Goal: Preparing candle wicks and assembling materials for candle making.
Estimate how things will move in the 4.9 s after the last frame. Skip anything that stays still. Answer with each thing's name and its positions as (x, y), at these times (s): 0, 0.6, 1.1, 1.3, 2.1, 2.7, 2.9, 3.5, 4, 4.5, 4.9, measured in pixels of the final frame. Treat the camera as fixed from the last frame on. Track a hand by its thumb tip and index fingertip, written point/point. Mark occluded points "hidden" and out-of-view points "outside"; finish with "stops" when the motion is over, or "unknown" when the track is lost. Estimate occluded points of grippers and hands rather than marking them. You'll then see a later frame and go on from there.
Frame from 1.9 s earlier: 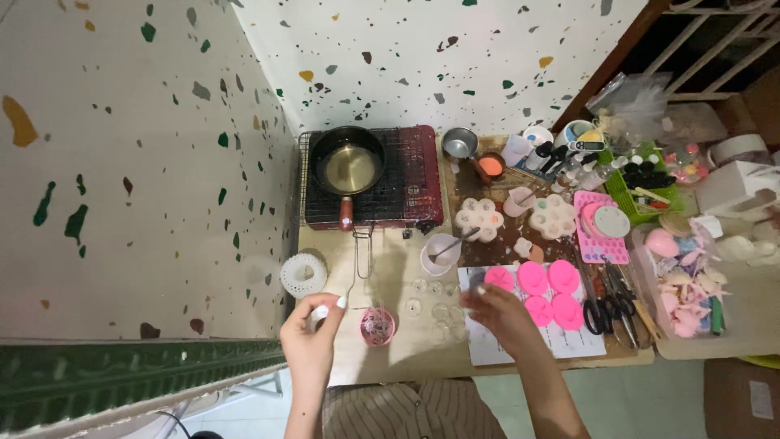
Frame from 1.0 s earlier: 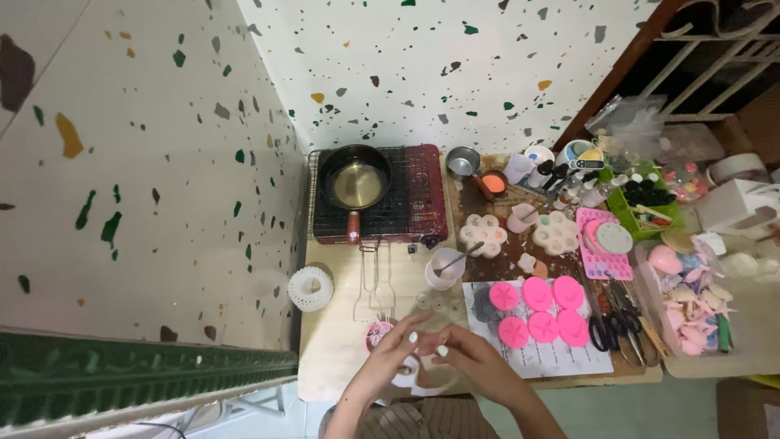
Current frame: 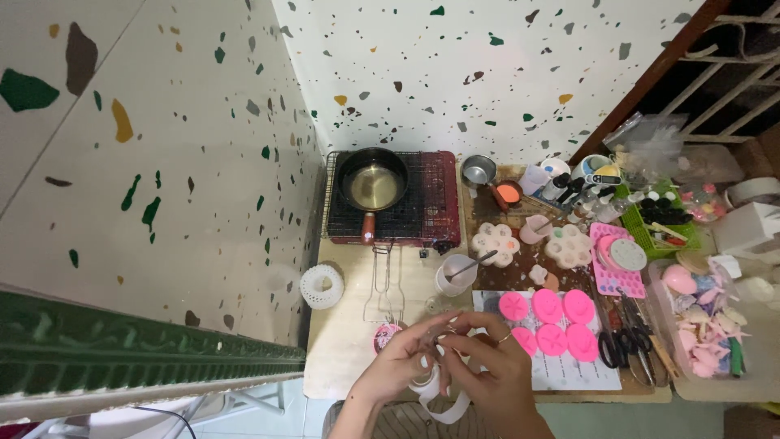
white roll of adhesive dots: (424, 378) (407, 347) (330, 337) (331, 335) (328, 345) (373, 301) (394, 295) (420, 333) (417, 342) (415, 344) (420, 347)
clear tealight cup: (436, 339) (469, 301) (442, 352) (440, 352) hidden hidden hidden hidden hidden hidden hidden
short wick with metal tab: hidden hidden hidden hidden (389, 349) (388, 349) (403, 354) (449, 327) (455, 326) (448, 325) (446, 322)
left hand: (432, 359)/(456, 313) (402, 301)/(415, 297) (313, 323)/(327, 316) (316, 332)/(320, 319) (315, 343)/(314, 330) (364, 302)/(356, 293) (381, 297)/(373, 280) (424, 347)/(411, 282) (428, 359)/(407, 289) (429, 363)/(406, 292) (441, 365)/(413, 298)
right hand: (449, 352)/(447, 338) (470, 308)/(470, 301) (442, 356)/(443, 354) (437, 353)/(438, 347) (396, 349)/(388, 349) (390, 356)/(391, 353) (409, 360)/(407, 355) (455, 336)/(453, 329) (461, 329)/(459, 318) stops

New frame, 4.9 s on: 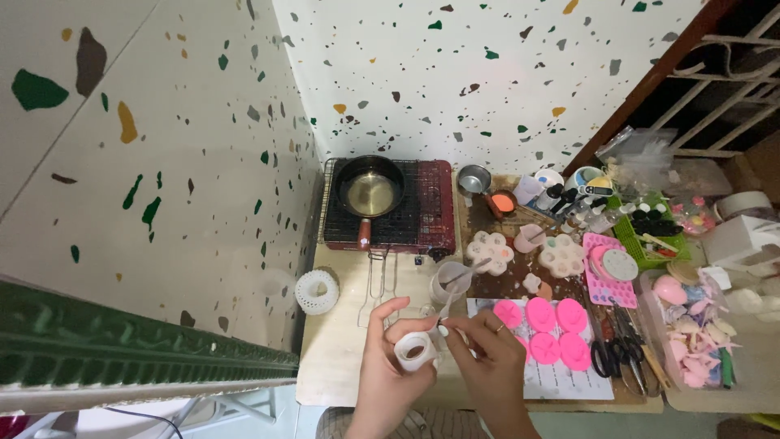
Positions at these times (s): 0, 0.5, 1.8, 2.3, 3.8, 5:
white roll of adhesive dots: (414, 351) (412, 347) hidden (395, 384) (403, 384) (315, 348)
clear tealight cup: hidden hidden (458, 338) (434, 341) (419, 345) (464, 364)
short wick with metal tab: (440, 326) (445, 325) hidden (420, 347) (419, 351) hidden
left hand: (435, 369)/(407, 302) (426, 365)/(406, 293) (353, 361)/(357, 353) (409, 346)/(413, 333) (421, 358)/(434, 336) (302, 350)/(304, 328)
right hand: (449, 335)/(449, 322) (450, 331)/(450, 323) (448, 341)/(451, 339) (460, 334)/(450, 330) (429, 353)/(429, 345) (394, 353)/(392, 349)

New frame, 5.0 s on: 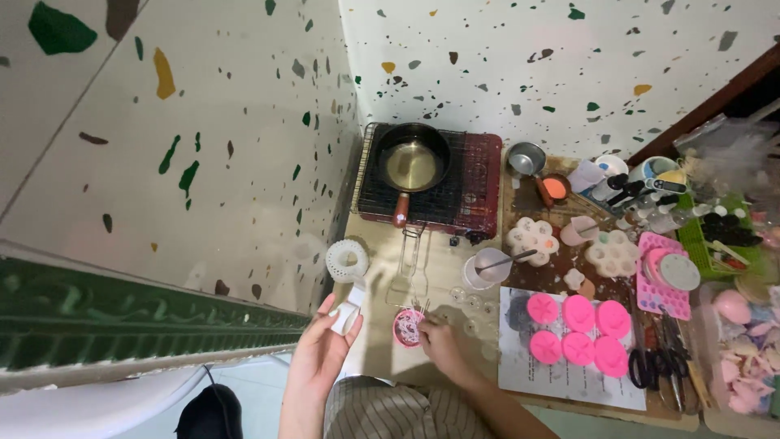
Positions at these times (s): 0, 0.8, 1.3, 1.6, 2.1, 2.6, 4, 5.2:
white roll of adhesive dots: (345, 317) (347, 329) (348, 328) (348, 327) (364, 302) (407, 296) (444, 333) (461, 339)
short wick with metal tab: hidden hidden hidden (403, 320) (380, 359) (409, 357) (485, 319) (488, 317)
left hand: (332, 317)/(335, 296) (331, 326)/(334, 306) (334, 325)/(337, 309) (335, 323)/(339, 308) (359, 304)/(347, 295) (391, 293)/(387, 277) (450, 360)/(437, 283) (479, 360)/(452, 294)
right hand: (420, 330)/(418, 325) (408, 328)/(409, 317) (401, 321)/(406, 323) (402, 325)/(401, 328) (384, 356)/(380, 351) (416, 360)/(417, 352) (491, 323)/(489, 312) (495, 322)/(501, 317)

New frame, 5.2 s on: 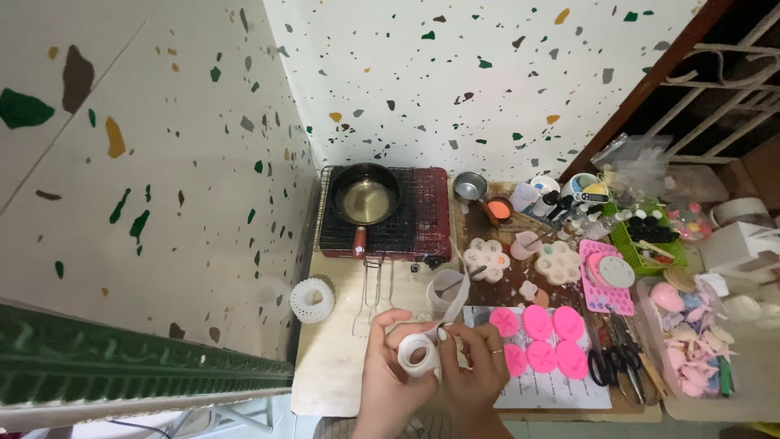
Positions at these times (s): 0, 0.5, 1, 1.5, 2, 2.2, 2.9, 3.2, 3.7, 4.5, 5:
white roll of adhesive dots: (418, 354) (418, 355) (402, 345) (370, 355) (409, 387) (421, 399) (413, 408) (416, 405) (390, 372) (364, 337) (311, 345)
clear tealight cup: hidden hidden hidden (465, 350) (457, 341) (444, 353) (430, 356) (434, 354) (461, 346) (483, 340) (460, 349)
short wick with metal tab: (440, 329) (447, 325) (461, 333) (379, 336) (430, 349) (435, 357) (433, 362) (436, 360) hidden hidden hidden
left hand: (437, 372)/(406, 313) (437, 374)/(419, 323) (417, 364)/(406, 315) (374, 337)/(381, 339) (419, 356)/(424, 336) (431, 365)/(453, 336) (428, 376)/(445, 341) (428, 373)/(448, 339) (383, 369)/(396, 357) (350, 321)/(374, 316) (302, 345)/(303, 322)
right hand: (448, 333)/(452, 328) (453, 327)/(449, 323) (474, 332)/(464, 338) (468, 350)/(469, 347) (477, 354)/(465, 345) (477, 381)/(469, 369) (449, 375)/(446, 358) (449, 369)/(448, 353) (434, 356)/(437, 347) (491, 338)/(493, 335) (453, 351)/(454, 344)

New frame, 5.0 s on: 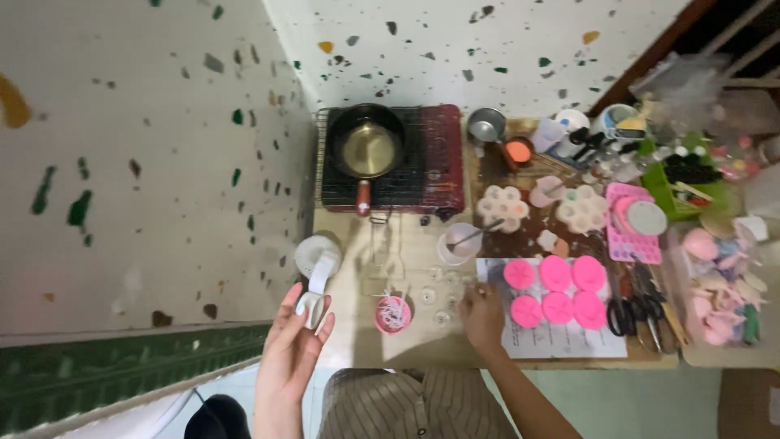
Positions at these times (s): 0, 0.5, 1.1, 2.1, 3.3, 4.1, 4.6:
white roll of adhesive dots: (311, 310) (316, 326) (323, 321) (332, 310) (362, 279) (400, 328) (390, 331)
short wick with metal tab: hidden hidden hidden (393, 323) (380, 348) (444, 305) (429, 308)
left hand: (301, 311)/(301, 287) (305, 328)/(299, 307) (312, 322)/(310, 300) (328, 310)/(321, 293) (358, 281)/(347, 263) (405, 354)/(385, 278) (400, 359)/(377, 285)
right hand: (460, 304)/(461, 298) (391, 322)/(388, 317) (396, 321)/(390, 315) (396, 320)/(389, 317) (384, 351)/(385, 344) (452, 312)/(447, 302) (441, 317)/(439, 303)

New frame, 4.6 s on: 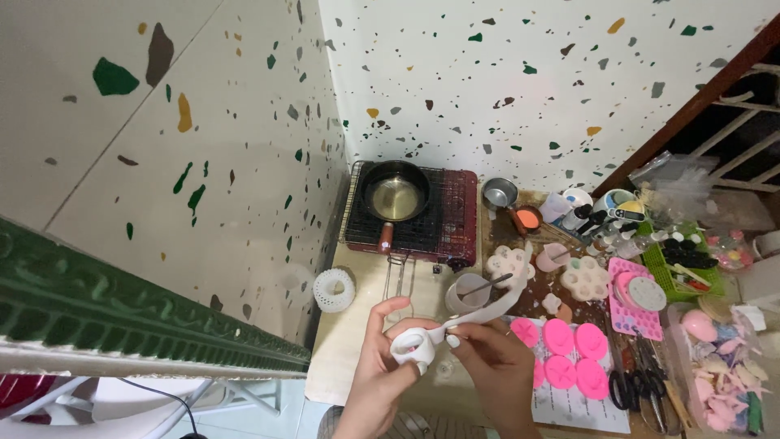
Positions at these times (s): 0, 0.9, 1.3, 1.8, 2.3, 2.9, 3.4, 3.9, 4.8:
white roll of adhesive dots: (412, 348) (429, 362) (418, 358) (421, 354) (372, 346) (412, 379) (423, 392) (425, 395) (436, 388)
clear tealight cup: hidden hidden hidden hidden (479, 375) (463, 369) (445, 353) (444, 354) (451, 341)
short wick with metal tab: (447, 334) (451, 332) (450, 329) (461, 340) (447, 349) (433, 358) (450, 360) (446, 359) (453, 345)
left hand: (422, 370)/(407, 301) (448, 378)/(423, 316) (437, 378)/(420, 310) (434, 374)/(426, 305) (379, 328)/(383, 334) (417, 361)/(425, 344) (430, 358)/(460, 334) (431, 363)/(459, 335) (447, 344)/(453, 349)
right hand: (457, 343)/(457, 330) (457, 339)/(463, 330) (459, 334)/(454, 330) (471, 343)/(471, 345) (486, 370)/(482, 366) (478, 379)/(472, 377) (469, 373)/(466, 358) (458, 369)/(457, 354) (466, 350)/(467, 336)

